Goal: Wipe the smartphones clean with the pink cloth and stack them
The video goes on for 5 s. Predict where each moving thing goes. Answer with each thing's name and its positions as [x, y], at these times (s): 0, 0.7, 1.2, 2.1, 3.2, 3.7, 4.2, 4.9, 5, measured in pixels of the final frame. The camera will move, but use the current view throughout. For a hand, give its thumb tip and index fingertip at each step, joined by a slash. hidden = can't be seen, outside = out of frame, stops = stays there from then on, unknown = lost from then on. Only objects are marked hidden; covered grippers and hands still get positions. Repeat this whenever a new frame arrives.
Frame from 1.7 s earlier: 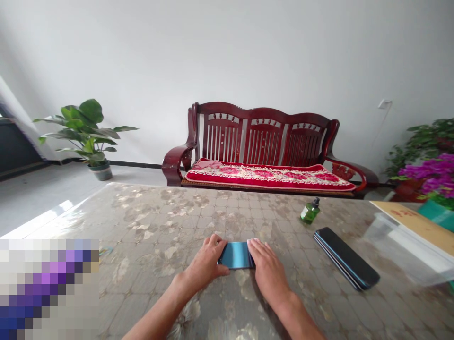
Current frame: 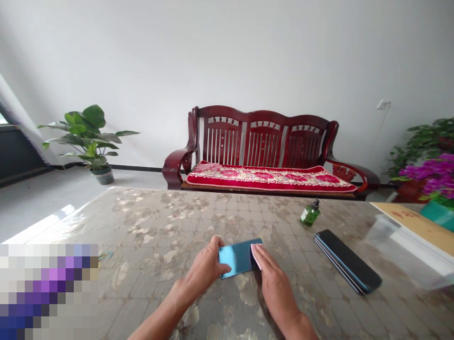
blue-backed smartphone: [240, 258] [244, 249] [246, 251] [246, 257] [253, 271] [257, 273] stops
small pink cloth: [255, 253] [242, 242] [241, 244] [267, 245] [263, 246] [257, 247] [255, 247] [252, 256] [252, 257]
left hand: [223, 270]/[222, 251] [225, 259]/[229, 241] [226, 260]/[230, 241] [234, 269]/[236, 268] [239, 299]/[258, 282] [250, 317]/[264, 294] [259, 315]/[265, 295] [258, 308]/[261, 300] [257, 306]/[258, 297]
right hand: [267, 268]/[252, 247] [251, 261]/[236, 243] [250, 261]/[234, 244] [271, 243]/[264, 234] [270, 256]/[259, 241] [266, 256]/[251, 243] [263, 255]/[249, 244] [261, 267]/[245, 254] [261, 267]/[245, 255]

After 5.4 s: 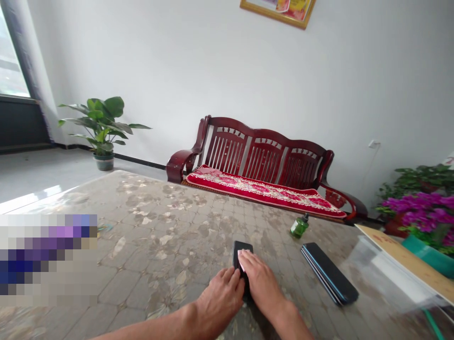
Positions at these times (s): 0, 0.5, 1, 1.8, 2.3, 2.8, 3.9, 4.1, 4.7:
blue-backed smartphone: [244, 269] [245, 269] [245, 268] [244, 265] [244, 266] [244, 264] [242, 252] stops
small pink cloth: [243, 256] [246, 248] [246, 247] [242, 256] [241, 255] [239, 253] [242, 245] [242, 242] [244, 237]
left hand: [240, 298]/[242, 288] [239, 302]/[244, 285] [241, 304]/[244, 284] [242, 297]/[241, 284] [241, 301]/[241, 286] [239, 302]/[241, 285] [237, 277]/[240, 266] [237, 276]/[242, 263] [232, 273]/[239, 254]
right hand: [252, 271]/[236, 254] [255, 261]/[241, 245] [256, 260]/[243, 245] [251, 271]/[236, 253] [248, 268]/[233, 253] [247, 265]/[234, 250] [249, 256]/[236, 242] [250, 253]/[237, 239] [253, 249]/[239, 236]

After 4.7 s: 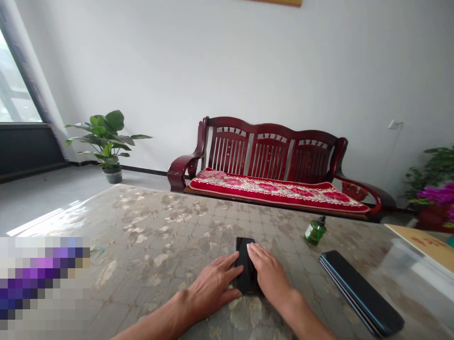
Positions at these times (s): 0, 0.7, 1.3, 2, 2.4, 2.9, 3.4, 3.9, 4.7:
small pink cloth: [250, 248] [246, 237] [250, 266] [250, 265] [256, 263] [254, 270] [247, 262] [237, 257] [257, 266]
left hand: [238, 296]/[245, 271] [237, 296]/[244, 266] [233, 280]/[244, 264] [236, 262]/[257, 250] [229, 272]/[232, 250] [229, 285]/[233, 256] [230, 283]/[232, 258] stops
right hand: [262, 263]/[245, 247] [253, 249]/[240, 236] [263, 288]/[243, 267] [263, 287]/[244, 266] [267, 281]/[250, 263] [268, 292]/[248, 268] [260, 280]/[242, 261] [249, 274]/[235, 255] [265, 287]/[248, 264]

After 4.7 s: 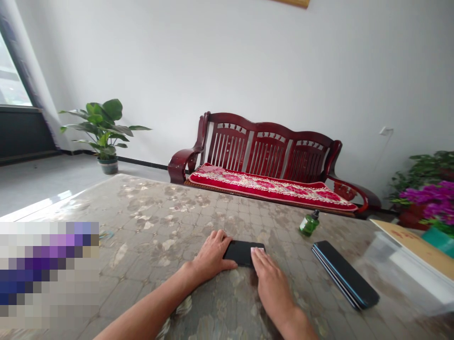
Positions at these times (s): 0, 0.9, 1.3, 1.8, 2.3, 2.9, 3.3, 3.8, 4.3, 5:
blue-backed smartphone: [244, 253] [244, 254] [244, 253] [244, 253] [243, 253] [248, 250] [250, 250] [249, 248] [249, 245] [247, 244]
small pink cloth: [257, 252] [257, 258] [261, 251] [251, 244] [257, 247] [260, 237] [248, 236] [242, 235] [244, 233] [268, 243]
left hand: [233, 266]/[233, 244] [234, 265]/[234, 244] [234, 265]/[234, 244] [235, 265]/[235, 245] [232, 266]/[235, 247] [234, 251]/[229, 252] [234, 251]/[230, 251] [235, 247]/[229, 248] [235, 246]/[230, 247] [233, 243]/[229, 247]
right hand: [263, 270]/[248, 251] [269, 278]/[249, 255] [272, 269]/[254, 249] [257, 258]/[244, 243] [270, 265]/[253, 244] [269, 254]/[257, 236] [259, 254]/[246, 236] [251, 255]/[239, 236] [253, 253]/[241, 234] [271, 242]/[265, 233]

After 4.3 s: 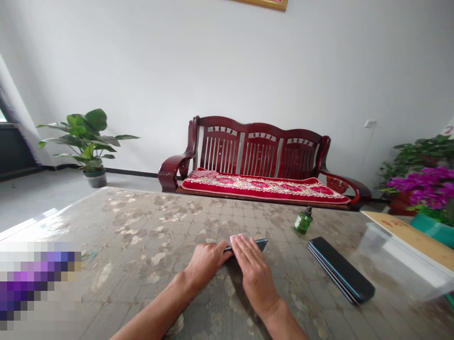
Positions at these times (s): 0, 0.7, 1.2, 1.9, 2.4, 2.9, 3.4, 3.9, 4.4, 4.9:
blue-backed smartphone: [244, 250] [241, 249] [236, 245] [238, 250] [241, 254] stops
small pink cloth: [237, 239] [264, 245] [259, 244] [251, 244] [245, 251] [244, 253] [240, 236] [238, 234] [236, 239] [241, 248]
left hand: [229, 252]/[224, 254] [227, 250]/[223, 254] [223, 245]/[221, 251] [225, 271]/[232, 247] [231, 279]/[238, 265] [236, 281]/[236, 275] [237, 279]/[239, 278] unknown
right hand: [247, 258]/[234, 240] [266, 245]/[260, 235] [264, 249]/[257, 236] [259, 254]/[247, 238] [250, 262]/[239, 248] [251, 267]/[237, 252] [246, 244]/[233, 234] [235, 248]/[233, 239] [244, 250]/[230, 239] [251, 263]/[235, 250]

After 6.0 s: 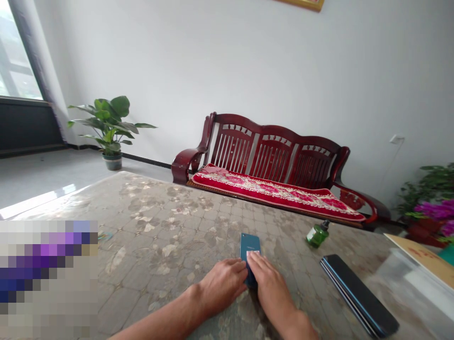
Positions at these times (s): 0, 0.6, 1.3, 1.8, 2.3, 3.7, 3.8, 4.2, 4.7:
blue-backed smartphone: [250, 260] [250, 260] [251, 259] [250, 260] [251, 261] [251, 275] stops
small pink cloth: [253, 256] [251, 244] [253, 268] [252, 268] [259, 263] [254, 272] [253, 261] [246, 264] [251, 267]
left hand: [248, 288]/[249, 283] [246, 287]/[241, 289] [240, 268]/[242, 274] [237, 258]/[263, 252] [233, 265]/[242, 243] [246, 304]/[249, 297] [245, 304]/[247, 298] [246, 304]/[246, 305] [244, 303]/[243, 306]
right hand: [261, 273]/[246, 255] [260, 262]/[243, 246] [261, 290]/[245, 268] [259, 289]/[244, 269] [266, 281]/[251, 263] [263, 292]/[244, 270] [261, 279]/[245, 260] [254, 278]/[238, 261] [260, 286]/[243, 264]

